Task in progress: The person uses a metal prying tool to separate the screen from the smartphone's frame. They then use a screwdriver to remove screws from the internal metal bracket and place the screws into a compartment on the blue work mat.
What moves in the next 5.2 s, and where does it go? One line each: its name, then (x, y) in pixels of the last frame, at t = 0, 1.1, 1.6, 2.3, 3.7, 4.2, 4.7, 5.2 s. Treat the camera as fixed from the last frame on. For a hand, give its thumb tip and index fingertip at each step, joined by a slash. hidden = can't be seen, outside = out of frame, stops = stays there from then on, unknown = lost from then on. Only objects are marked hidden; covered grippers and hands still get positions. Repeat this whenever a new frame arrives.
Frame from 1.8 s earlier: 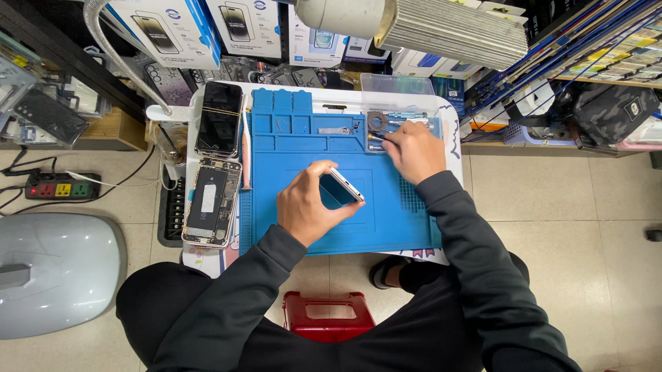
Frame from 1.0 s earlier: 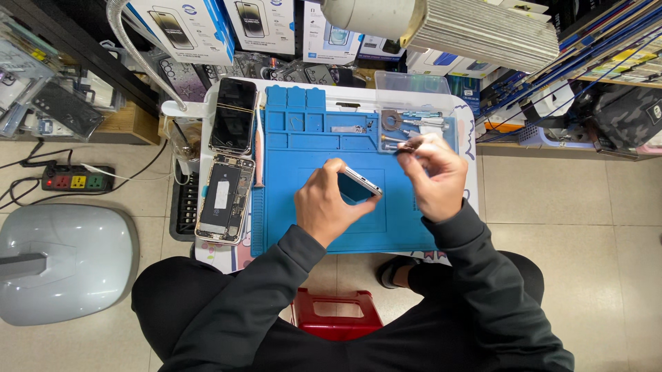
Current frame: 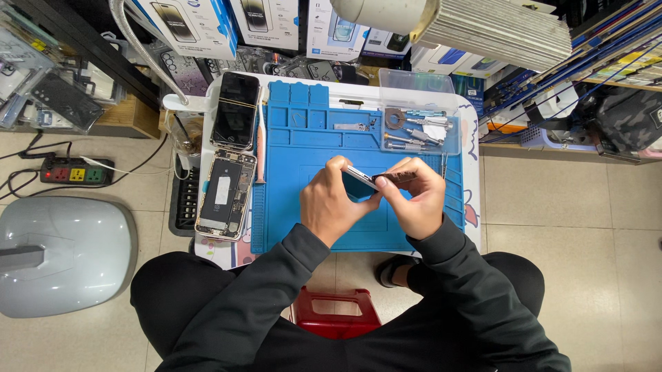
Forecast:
white smartphone body: (360, 181) (344, 174) (350, 176) (351, 177) (341, 170) stops
dark flat metal prying tool: (396, 178) (392, 179) (385, 186) (383, 186) (383, 184) (365, 180) (365, 187) (373, 185)
left hand: (384, 196)/(344, 168) (368, 181)/(328, 159) (371, 182)/(335, 169) (372, 185)/(337, 172) (356, 169)/(323, 161) (353, 169)/(323, 163) stops
right hand: (383, 174)/(389, 182) (383, 177)/(395, 182) (372, 181)/(385, 190) (373, 180)/(382, 191) (370, 176)/(376, 179) (360, 185)/(363, 188) (358, 186)/(364, 196) (361, 183)/(371, 183)

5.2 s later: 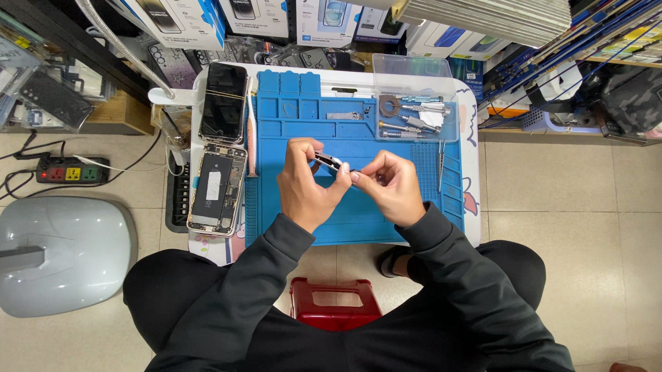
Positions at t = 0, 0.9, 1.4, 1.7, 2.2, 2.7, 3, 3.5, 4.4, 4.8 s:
white smartphone body: (330, 165) (324, 158) (327, 161) (329, 162) (331, 167) (342, 169) (353, 166) (347, 172) stops
dark flat metal prying tool: (366, 177) (367, 182) (370, 179) (378, 182) (380, 156) (376, 176) (377, 176) (373, 184) (376, 182) (379, 184)
left hand: (346, 165)/(314, 158) (331, 150)/(299, 147) (335, 156)/(302, 150) (342, 159)/(304, 142) (347, 180)/(327, 145) (350, 170)/(349, 167) (350, 167)/(346, 165) (357, 173)/(332, 166) (364, 178)/(336, 166) (363, 183)/(343, 171)
right hand: (353, 174)/(364, 175) (359, 178)/(361, 180) (357, 181)/(364, 179) (369, 184)/(372, 184) (389, 159)/(374, 166) (355, 173)/(353, 165) (364, 168)/(362, 163) (356, 177)/(351, 173) (364, 172)/(360, 171) (367, 176)/(361, 173)

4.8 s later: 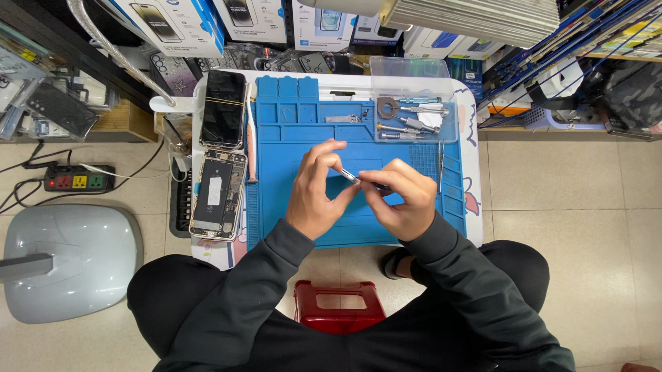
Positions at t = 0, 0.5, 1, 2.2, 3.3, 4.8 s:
white smartphone body: (348, 176) (345, 175) (344, 172) (336, 168) (342, 185) (350, 190)
white-framed phone screen: hidden hidden hidden (341, 162) (348, 169) (366, 153)
dark flat metal prying tool: (376, 186) (373, 178) (369, 170) (458, 114) hidden hidden
left hand: (362, 185)/(341, 174) (362, 180)/(340, 174) (354, 173)/(329, 164) (346, 177)/(337, 174) (359, 191)/(354, 185) (360, 231)/(357, 213)
right hand: (364, 178)/(358, 175) (357, 182)/(348, 186) (370, 166)/(367, 162) (467, 110)/(472, 98) (365, 179)/(359, 171) (382, 155)/(376, 153)

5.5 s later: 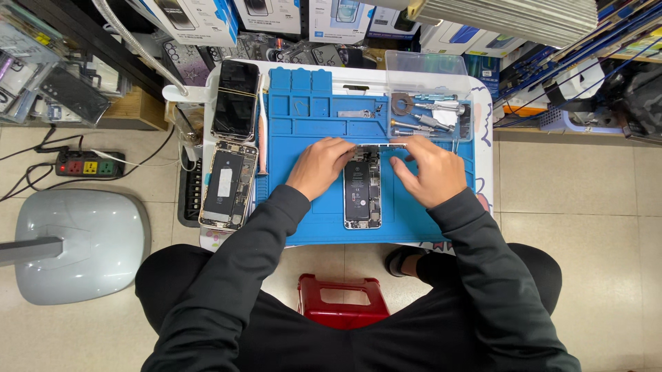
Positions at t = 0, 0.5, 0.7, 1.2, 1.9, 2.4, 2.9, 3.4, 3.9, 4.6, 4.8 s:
white-framed phone screen: (379, 147) (376, 162) (372, 160) stops
metal tweezers: (455, 149) (455, 149) (455, 149) (462, 147) (409, 159) (384, 172) (384, 174) (382, 173) (381, 172) (371, 170) (371, 171)
right hand: (395, 156)/(391, 145) (386, 181)/(390, 190) (380, 182)/(383, 192) (449, 143)/(446, 140) (408, 168)/(405, 159) (381, 170)/(385, 172) (380, 170)/(387, 175) (378, 172)/(385, 176) (378, 171)/(381, 172) (372, 175)/(380, 178) (372, 174)/(380, 177)

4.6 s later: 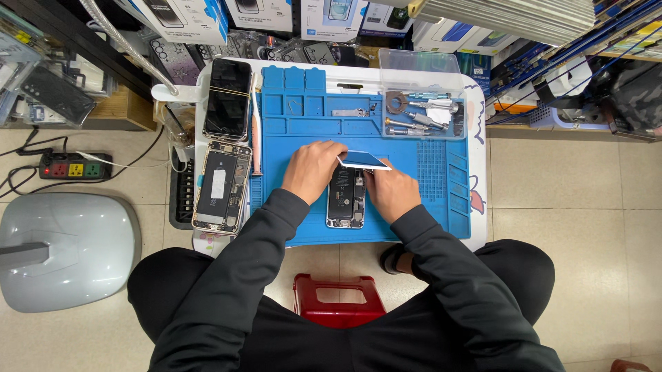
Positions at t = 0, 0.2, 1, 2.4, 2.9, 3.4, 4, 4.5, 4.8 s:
white smartphone body: (345, 192) (345, 192) (345, 192) (345, 192) (345, 192) (350, 189) (335, 186) (301, 178) (292, 175)
white-framed phone screen: (364, 160) (363, 160) (364, 160) (365, 158) (361, 151) (391, 144) (380, 143) (371, 154) (360, 167)
metal tweezers: (370, 172) (371, 171) (378, 173) (380, 173) (419, 162) (451, 153) (439, 153) (424, 157) (406, 166)
left hand: (336, 154)/(342, 152) (337, 154)/(343, 151) (337, 155)/(343, 152) (335, 153)/(343, 150) (359, 157)/(357, 164) (368, 190)/(354, 154) (342, 189)/(339, 159) (310, 181)/(311, 156) (304, 181)/(304, 159)
right hand: (368, 175)/(375, 177) (367, 173)/(375, 177) (370, 172)/(378, 174) (375, 177)/(382, 172) (390, 164)/(394, 146) (423, 148)/(421, 144) (417, 149)/(415, 144) (410, 156)/(406, 153) (394, 166)/(393, 164)

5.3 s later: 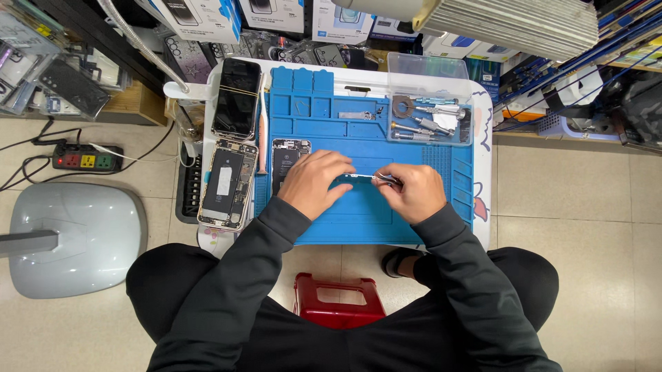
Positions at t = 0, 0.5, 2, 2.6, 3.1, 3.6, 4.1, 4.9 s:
white-framed phone screen: (357, 178) (368, 177) (370, 179) (368, 173) stops
metal tweezers: (389, 180) (428, 164) (435, 176) (435, 176) hidden hidden hidden hidden
silver precision screwdriver: (428, 124) (428, 124) (433, 124) (451, 121) (415, 158) (419, 153) (410, 156) (406, 159)
left hand: (349, 187)/(352, 173) (361, 179)/(363, 170) (367, 179)/(380, 175) (367, 174)/(379, 178) stops
right hand: (378, 181)/(377, 177) (432, 167)/(427, 164) (437, 129)/(439, 122) (437, 131)/(443, 120) (404, 166)/(404, 159) (402, 159)/(405, 156) (397, 161)/(397, 157) (391, 165)/(402, 139)

